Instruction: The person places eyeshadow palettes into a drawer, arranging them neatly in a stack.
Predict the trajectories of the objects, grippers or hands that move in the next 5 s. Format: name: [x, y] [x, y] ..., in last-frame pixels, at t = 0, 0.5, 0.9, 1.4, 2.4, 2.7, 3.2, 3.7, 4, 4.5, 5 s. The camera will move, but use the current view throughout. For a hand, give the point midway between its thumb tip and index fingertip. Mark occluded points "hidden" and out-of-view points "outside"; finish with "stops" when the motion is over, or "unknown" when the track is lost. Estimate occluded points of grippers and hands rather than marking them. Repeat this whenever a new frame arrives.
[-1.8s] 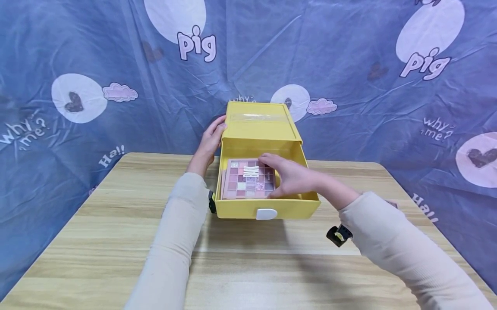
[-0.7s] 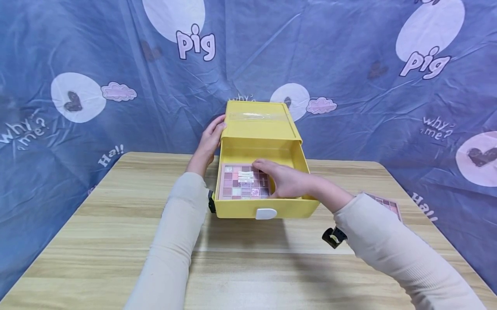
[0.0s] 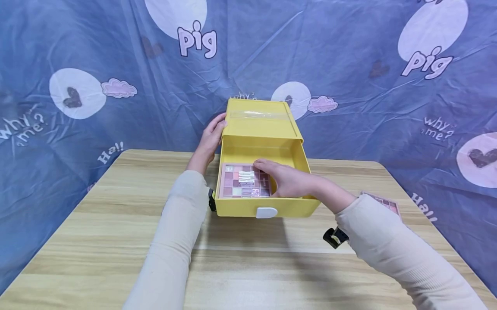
right hand: [263, 183] [262, 183] [262, 179] [266, 170] [307, 144] [323, 142] [341, 145] [349, 156] [352, 165] [359, 176] [368, 186]

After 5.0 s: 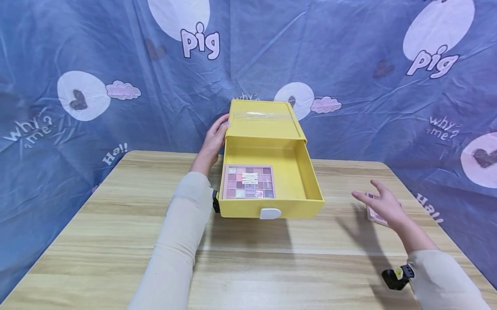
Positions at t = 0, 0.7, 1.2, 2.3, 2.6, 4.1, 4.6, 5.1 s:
pink eyeshadow palette: [376, 214] [376, 214] hidden [385, 208] [385, 210] [377, 211] hidden hidden
right hand: [373, 186] [376, 209] unknown

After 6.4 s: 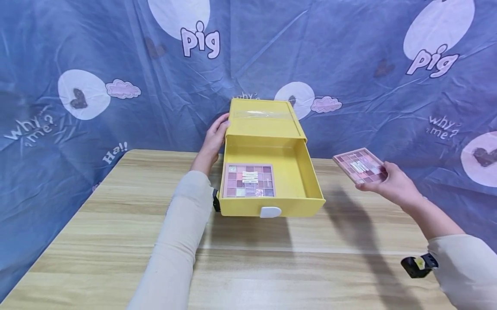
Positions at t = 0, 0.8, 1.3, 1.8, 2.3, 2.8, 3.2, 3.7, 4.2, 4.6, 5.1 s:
pink eyeshadow palette: [361, 167] [359, 153] [352, 144] [341, 137] [323, 134] [298, 142] [283, 148] [271, 160] [262, 170] [257, 175] [251, 178]
right hand: [375, 179] [374, 165] [369, 153] [361, 143] [341, 141] [317, 147] [302, 153] [291, 164] [282, 172] [275, 175] [270, 178]

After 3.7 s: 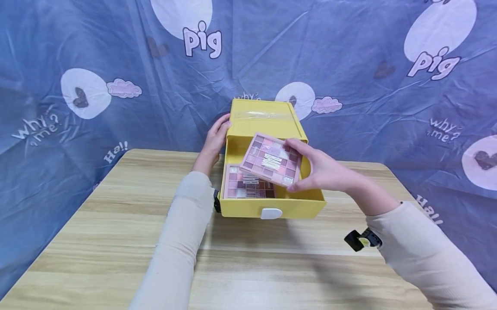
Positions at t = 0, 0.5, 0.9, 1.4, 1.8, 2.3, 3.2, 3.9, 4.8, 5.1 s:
pink eyeshadow palette: [272, 160] [263, 170] [257, 175] [252, 179] stops
right hand: [292, 164] [282, 173] [276, 176] [271, 179] [268, 181] [269, 182] [276, 168] [291, 168] [310, 209] [305, 227]

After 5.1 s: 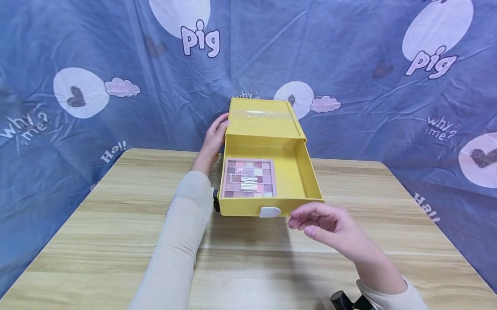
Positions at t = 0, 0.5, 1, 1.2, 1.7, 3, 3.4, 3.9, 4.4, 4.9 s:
yellow drawer with white handle: [269, 179] [269, 179] [269, 179] [269, 179] [269, 179] [271, 176] [273, 170] [271, 163] [268, 155] [267, 151]
right hand: [304, 225] [292, 237] [280, 236] [277, 234] [268, 230] [269, 217] [271, 207] [270, 193] [266, 179] [265, 167]

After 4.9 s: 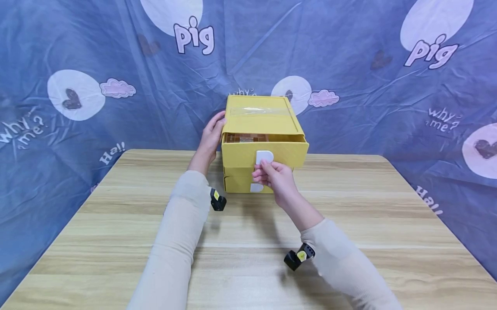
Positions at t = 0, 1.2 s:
right hand: [262, 164] [260, 153]

